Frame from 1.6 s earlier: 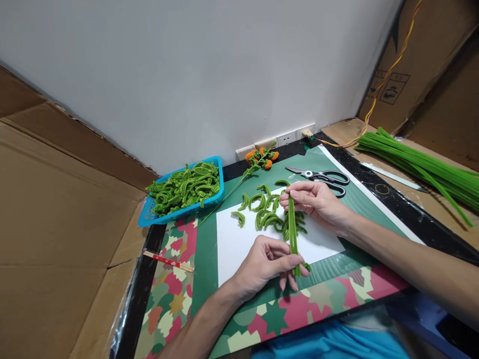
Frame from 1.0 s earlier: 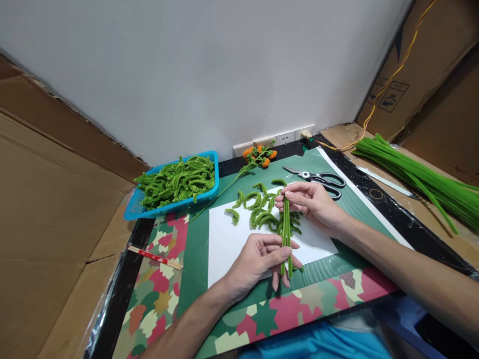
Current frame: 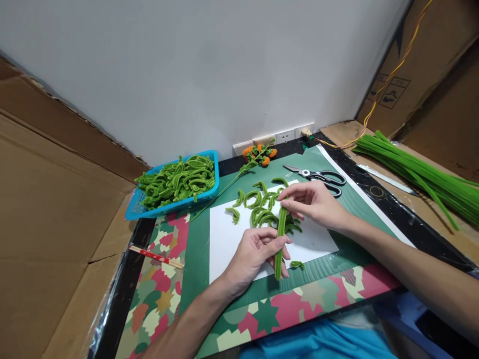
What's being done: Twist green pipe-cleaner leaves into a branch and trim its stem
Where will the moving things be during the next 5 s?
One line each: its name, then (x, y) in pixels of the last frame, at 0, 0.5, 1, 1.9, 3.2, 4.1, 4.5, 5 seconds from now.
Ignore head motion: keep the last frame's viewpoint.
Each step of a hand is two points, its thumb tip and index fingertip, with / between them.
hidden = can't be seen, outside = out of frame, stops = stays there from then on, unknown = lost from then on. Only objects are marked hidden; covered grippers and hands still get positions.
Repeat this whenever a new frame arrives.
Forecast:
green pipe-cleaner bunch: (281, 239) (279, 220) (256, 215) (277, 221) (273, 226) (274, 226) (267, 223) (265, 223)
left hand: (288, 237)/(290, 244) (279, 226)/(286, 237) (247, 208)/(247, 220) (258, 220)/(263, 217) (266, 224)/(266, 226) (268, 224)/(265, 231) (263, 218)/(262, 228) (262, 220)/(261, 228)
right hand: (281, 205)/(279, 203) (290, 189)/(289, 187) (278, 226)/(276, 219) (274, 228)/(268, 217) (273, 228)/(274, 235) (275, 229)/(271, 228) (282, 221)/(277, 225) (276, 223)/(275, 232)

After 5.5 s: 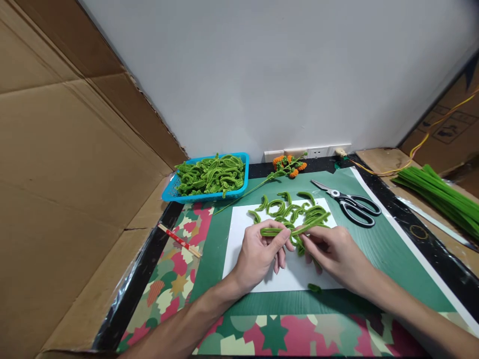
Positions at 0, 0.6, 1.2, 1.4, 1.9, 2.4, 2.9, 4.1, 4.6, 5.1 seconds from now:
green pipe-cleaner bunch: (293, 232) (296, 237) (300, 245) (299, 246) (297, 235) (297, 240) (298, 244) (298, 241) (301, 245) (296, 238)
left hand: (294, 229)/(289, 237) (294, 233)/(291, 239) (299, 246)/(297, 247) (300, 246)/(297, 248) (298, 234)/(293, 237) (303, 244)/(295, 242) (300, 246)/(297, 247) (303, 247)/(297, 247) (290, 256)/(306, 253) (297, 239)/(296, 247)
right hand: (301, 238)/(301, 255) (304, 239)/(303, 247) (304, 247)/(304, 255) (305, 248)/(305, 255) (307, 239)/(300, 240) (312, 243)/(301, 241) (318, 248)/(301, 245) (320, 254)/(296, 248) (301, 247)/(307, 261) (303, 240)/(298, 245)

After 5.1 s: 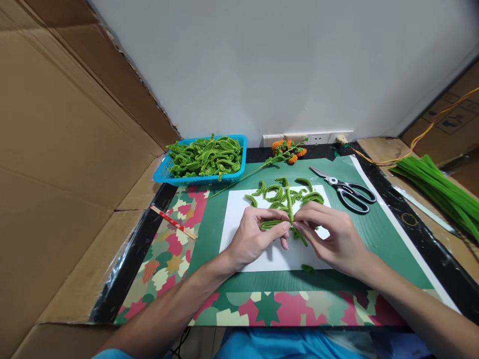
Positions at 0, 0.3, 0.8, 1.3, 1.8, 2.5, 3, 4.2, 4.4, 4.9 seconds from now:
green pipe-cleaner bunch: (291, 222) (292, 216) (302, 201) (295, 208) (289, 211) (287, 213) (285, 215) (292, 226) (288, 217) (286, 213)
left hand: (293, 223)/(291, 231) (294, 217)/(289, 216) (297, 220)/(295, 236) (286, 211)/(284, 215) (281, 205)/(276, 216) (280, 202)/(278, 213) (287, 208)/(280, 208) (299, 230)/(289, 225) (294, 222)/(285, 213) (288, 212)/(281, 209)
right hand: (298, 224)/(293, 229) (295, 216)/(294, 221) (307, 202)/(306, 200) (305, 201)/(304, 202) (290, 218)/(292, 221) (293, 215)/(288, 213) (307, 206)/(298, 202) (302, 209)/(313, 236) (300, 211)/(302, 227) (301, 212)/(301, 211)

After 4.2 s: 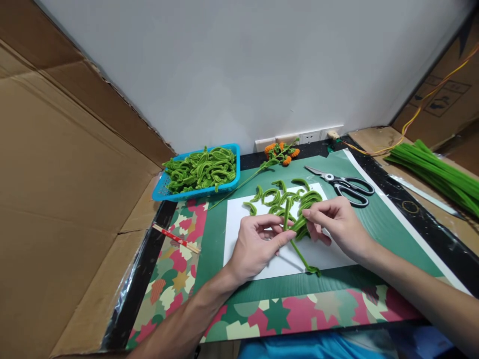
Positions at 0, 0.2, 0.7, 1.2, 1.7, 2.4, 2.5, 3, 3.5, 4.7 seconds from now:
green pipe-cleaner bunch: (292, 230) (286, 222) (284, 217) (291, 227) (292, 226) (289, 221) (289, 221) (286, 224) (287, 224) (287, 220)
left hand: (299, 233)/(290, 229) (293, 226)/(284, 218) (285, 216)/(279, 214) (303, 237)/(296, 237) (297, 229)/(293, 256) (291, 222)/(287, 234) (291, 223)/(288, 236) (288, 222)/(289, 227) (290, 222)/(288, 231) (295, 223)/(290, 228)
right hand: (298, 213)/(314, 237) (297, 214)/(302, 229) (298, 215)/(298, 214) (297, 220)/(301, 223) (295, 223)/(301, 232) (295, 215)/(295, 207) (295, 217)/(295, 207) (296, 222)/(282, 222) (294, 220)/(289, 210) (294, 225)/(294, 221)

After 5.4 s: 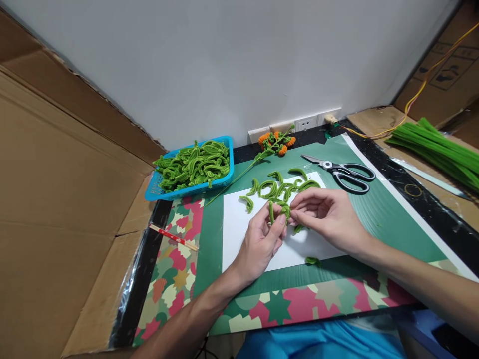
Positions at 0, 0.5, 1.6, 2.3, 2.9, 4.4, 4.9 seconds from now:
green pipe-cleaner bunch: (281, 211) (280, 213) (285, 218) (285, 218) (286, 221) (284, 219) (284, 224)
left hand: (287, 216)/(284, 220) (292, 218)/(285, 221) (295, 223)/(287, 224) (295, 223)/(287, 226) (299, 232)/(291, 232) (291, 219)/(288, 222) (292, 223)/(292, 226)
right hand: (288, 218)/(292, 209) (291, 215)/(285, 214) (294, 218)/(294, 226) (291, 220)/(289, 221) (292, 219)/(293, 226) (299, 222)/(304, 230) (293, 217)/(303, 232)

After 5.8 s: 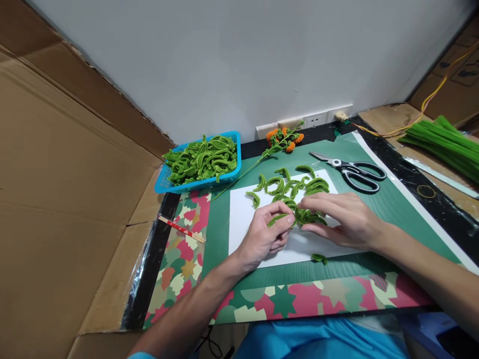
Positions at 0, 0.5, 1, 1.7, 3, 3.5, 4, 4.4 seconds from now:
green pipe-cleaner bunch: (292, 216) (293, 220) (294, 219) (294, 225) (292, 229) (282, 222) (280, 220) (278, 223)
right hand: (305, 222)/(298, 211) (310, 223)/(301, 224) (309, 222)/(303, 224) (303, 220)/(299, 217) (302, 219)/(303, 230) (291, 209)/(303, 224) (296, 210)/(302, 222) (287, 212)/(298, 222)

